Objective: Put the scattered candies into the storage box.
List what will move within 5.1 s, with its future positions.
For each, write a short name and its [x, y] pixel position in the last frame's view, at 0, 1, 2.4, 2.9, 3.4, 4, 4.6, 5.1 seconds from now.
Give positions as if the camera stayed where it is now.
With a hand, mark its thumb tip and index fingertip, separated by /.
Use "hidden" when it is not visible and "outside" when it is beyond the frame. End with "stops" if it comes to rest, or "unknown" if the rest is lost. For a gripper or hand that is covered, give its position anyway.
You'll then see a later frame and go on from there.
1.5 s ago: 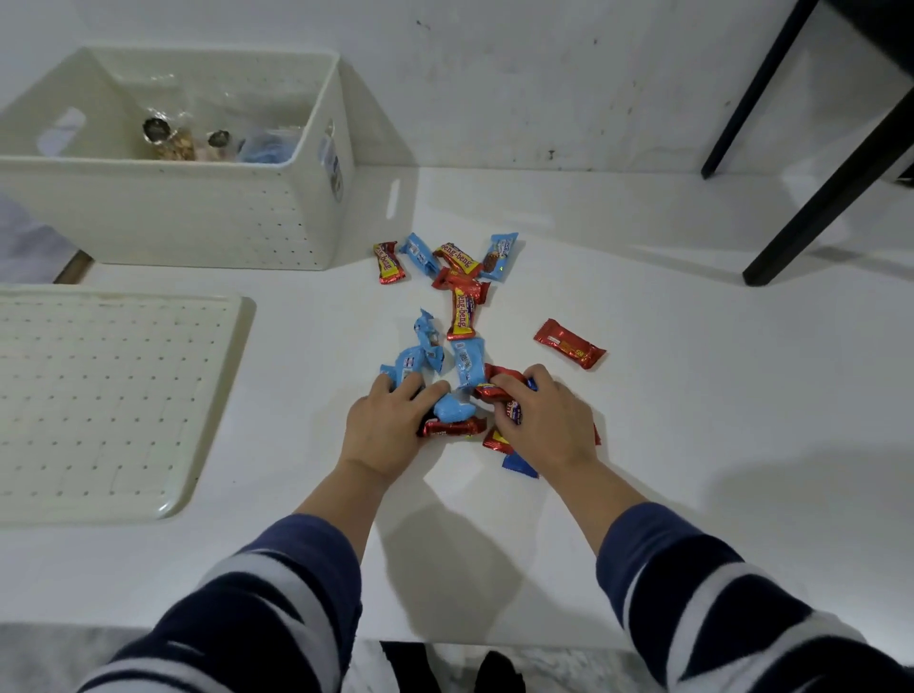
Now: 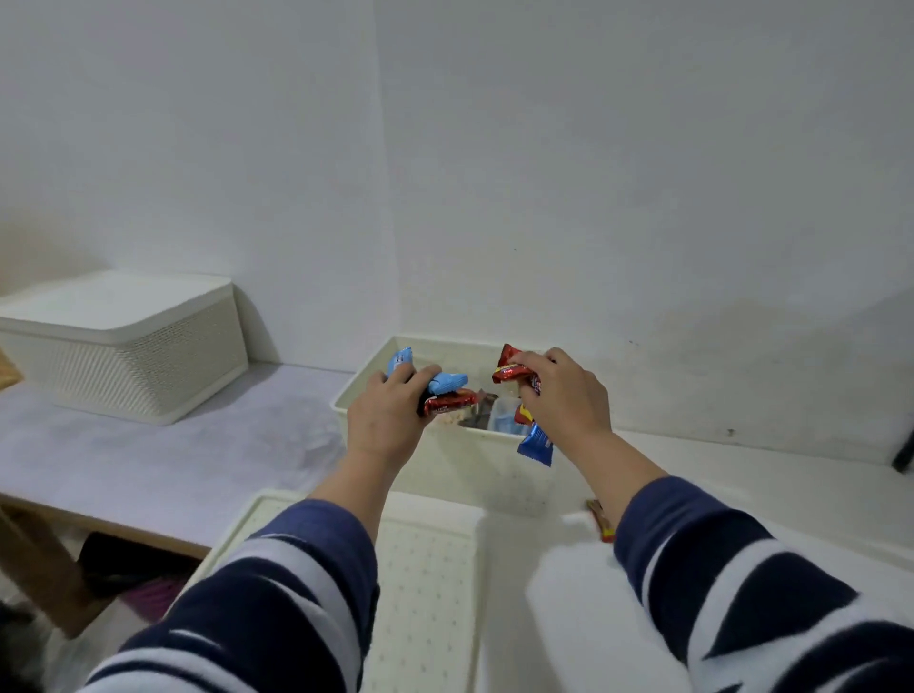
bunch of light blue and red candies: [434, 387] [386, 390] stops
bunch of red and dark blue candies: [524, 400] [434, 416] stops
bunch of light blue and red-yellow candies: [652, 569] [652, 569] [652, 569] [652, 569] [635, 536] [640, 573] [637, 504] [453, 368]
bunch of shiny red and light blue candies: [696, 538] [696, 538] [696, 538] [696, 538] [691, 543] [707, 575] [710, 502] [520, 372]
left hand: [434, 403]/[436, 374] [410, 432]/[416, 405] [779, 625]/[722, 553] [730, 621]/[674, 531] [680, 567]/[652, 532] [651, 614]/[660, 576] [656, 501]/[661, 499] [467, 358]/[470, 366]
right hand: [526, 375]/[513, 353] [433, 396]/[435, 402] [798, 620]/[796, 594] [731, 593]/[734, 545] [683, 561]/[683, 524] [714, 604]/[705, 580] [724, 517]/[710, 495] [517, 384]/[513, 373]

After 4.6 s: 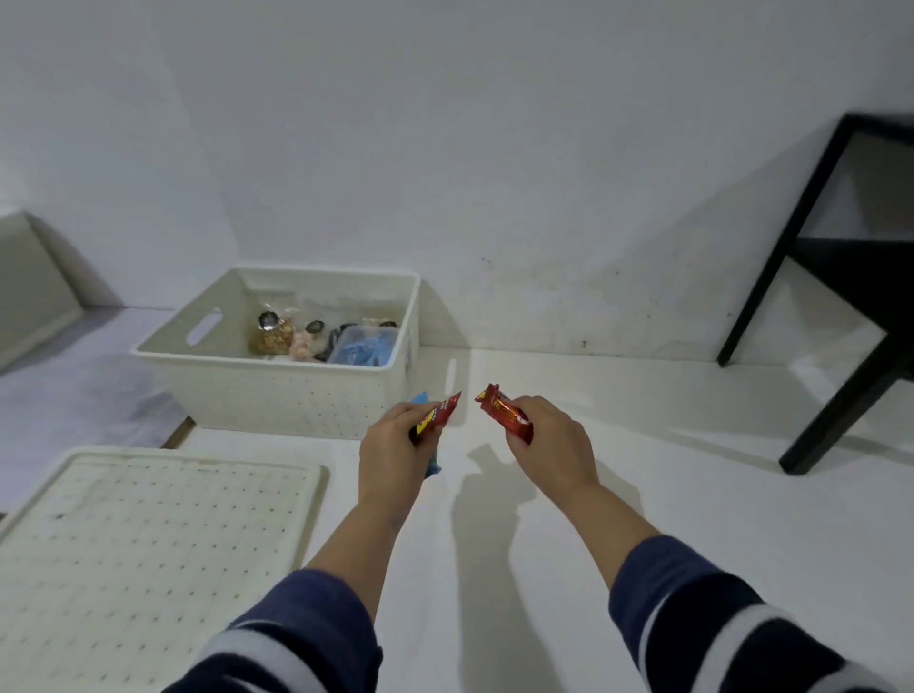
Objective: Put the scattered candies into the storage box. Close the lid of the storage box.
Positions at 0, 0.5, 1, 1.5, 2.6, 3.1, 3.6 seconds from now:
bunch of light blue and red-yellow candies: [430, 421] [219, 297] [225, 317] [213, 356] hidden hidden hidden
bunch of shiny red and light blue candies: [506, 413] [309, 298] [255, 322] [239, 346] hidden hidden hidden
cream perforated box lid: [143, 564] [143, 564] [143, 564] [143, 564] [179, 561] [177, 386] [307, 320]
left hand: [443, 417]/[450, 415] [239, 285]/[239, 294] [243, 310]/[244, 305] [227, 325]/[236, 316] [1, 635]/outside outside [189, 327]/[178, 305]
right hand: [512, 426]/[505, 406] [304, 311]/[304, 299] [240, 329]/[246, 318] [248, 325]/[260, 319] [201, 616]/[273, 567] [202, 437]/[272, 393] [345, 327]/[397, 307]

